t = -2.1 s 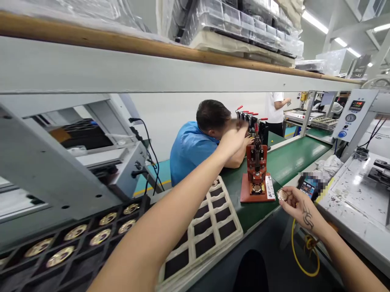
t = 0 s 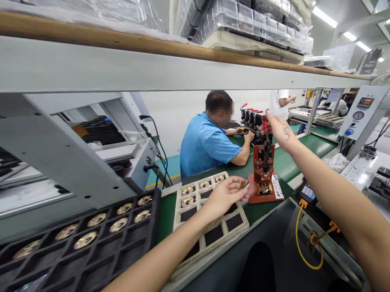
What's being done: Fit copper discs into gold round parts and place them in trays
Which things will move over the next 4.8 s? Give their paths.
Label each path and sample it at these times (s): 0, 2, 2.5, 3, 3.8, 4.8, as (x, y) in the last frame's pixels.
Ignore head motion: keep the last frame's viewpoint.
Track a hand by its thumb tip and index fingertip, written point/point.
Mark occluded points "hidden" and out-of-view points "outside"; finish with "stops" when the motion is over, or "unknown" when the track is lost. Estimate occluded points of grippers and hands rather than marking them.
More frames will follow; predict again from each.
gold round part: (244, 185) hidden (30, 271) (30, 271) hidden hidden
gold round part: (188, 201) (188, 201) (187, 202) (254, 199) outside outside
red-handled toggle press lever: (266, 125) (271, 161) (271, 161) (271, 161) (271, 161) hidden

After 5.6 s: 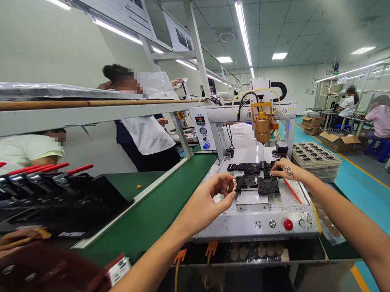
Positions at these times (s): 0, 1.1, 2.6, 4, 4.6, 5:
gold round part: (272, 171) (272, 160) stops
gold round part: (231, 186) (266, 285) (268, 265) outside outside outside
copper disc: hidden (279, 261) (294, 264) outside outside outside
left hand: (234, 192)/(235, 183) outside/(274, 279) (273, 279)/(272, 259) outside/(247, 286) outside/(251, 289) outside/(239, 278)
right hand: (270, 169)/(273, 168) (286, 264)/(279, 262) (293, 257)/(295, 259) outside outside outside

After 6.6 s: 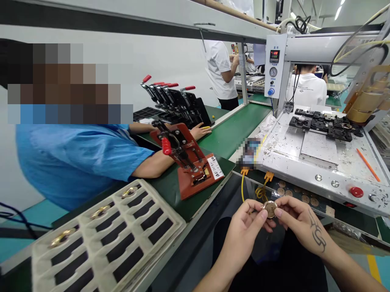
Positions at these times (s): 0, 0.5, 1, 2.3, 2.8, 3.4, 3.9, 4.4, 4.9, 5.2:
gold round part: (199, 178) (199, 178) (199, 178) (199, 178) (199, 178) (201, 177) (185, 182) (118, 202) (110, 206) (146, 199)
gold round part: (271, 209) (267, 211) (255, 213) (283, 182) (232, 177) (229, 159) (210, 171) (198, 177) stops
copper disc: (271, 210) (266, 212) (252, 216) hidden hidden hidden hidden hidden (168, 184) hidden
red-handled toggle press lever: (166, 146) (166, 146) (166, 146) (166, 146) (166, 146) (166, 146) (166, 146) (166, 146) (99, 101) (141, 151)
left hand: (268, 209)/(264, 214) (264, 209)/(261, 215) (255, 212)/(252, 215) (181, 139)/(171, 160) (121, 98)/(128, 101) (196, 180)/(193, 182) (187, 184)/(183, 185) (109, 211)/(119, 202) (102, 215)/(108, 196) (128, 217)/(135, 199)
right hand: (273, 208)/(270, 212) (268, 216)/(267, 215) (257, 223)/(247, 203) (273, 195)/(269, 175) (227, 179)/(224, 172) (223, 168)/(223, 160) (204, 175)/(206, 171) (191, 174)/(193, 170) (83, 84)/(99, 103) (150, 163)/(143, 171)

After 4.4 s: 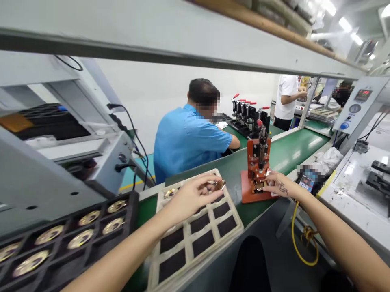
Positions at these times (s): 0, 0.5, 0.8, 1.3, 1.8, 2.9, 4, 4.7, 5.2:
gold round part: (219, 185) (221, 187) (243, 194) (282, 223) (320, 241) (339, 257) (342, 265) stops
red-handled toggle press lever: (260, 124) (267, 122) (266, 157) stops
left hand: (224, 192)/(222, 186) (227, 194)/(225, 180) (241, 204)/(245, 191) (288, 238)/(294, 223) (343, 250)/(322, 235) (350, 257)/(333, 258) (353, 266)/(337, 269) stops
right hand: (261, 182)/(261, 179) (264, 110)/(255, 119) (269, 169)/(259, 172) (292, 226)/(279, 219) (331, 240)/(316, 241) (352, 263)/(340, 256) (358, 270)/(343, 263) stops

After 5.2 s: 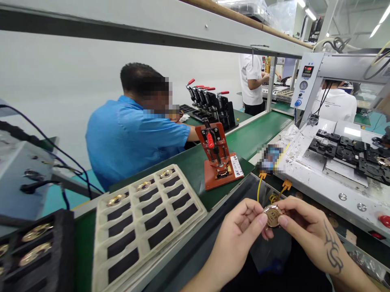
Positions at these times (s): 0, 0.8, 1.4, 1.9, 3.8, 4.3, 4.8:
gold round part: (144, 186) (144, 186) (144, 186) (144, 186) (144, 186) (142, 185) (209, 175)
left hand: (269, 213)/(264, 220) (268, 212)/(265, 219) (268, 212)/(265, 220) (268, 212)/(265, 220) outside (163, 172)/(159, 168) (201, 175)/(204, 177)
right hand: (278, 217)/(270, 214) (277, 218)/(270, 212) (277, 218)/(270, 213) (277, 219)/(270, 214) (227, 230)/(226, 206) unknown

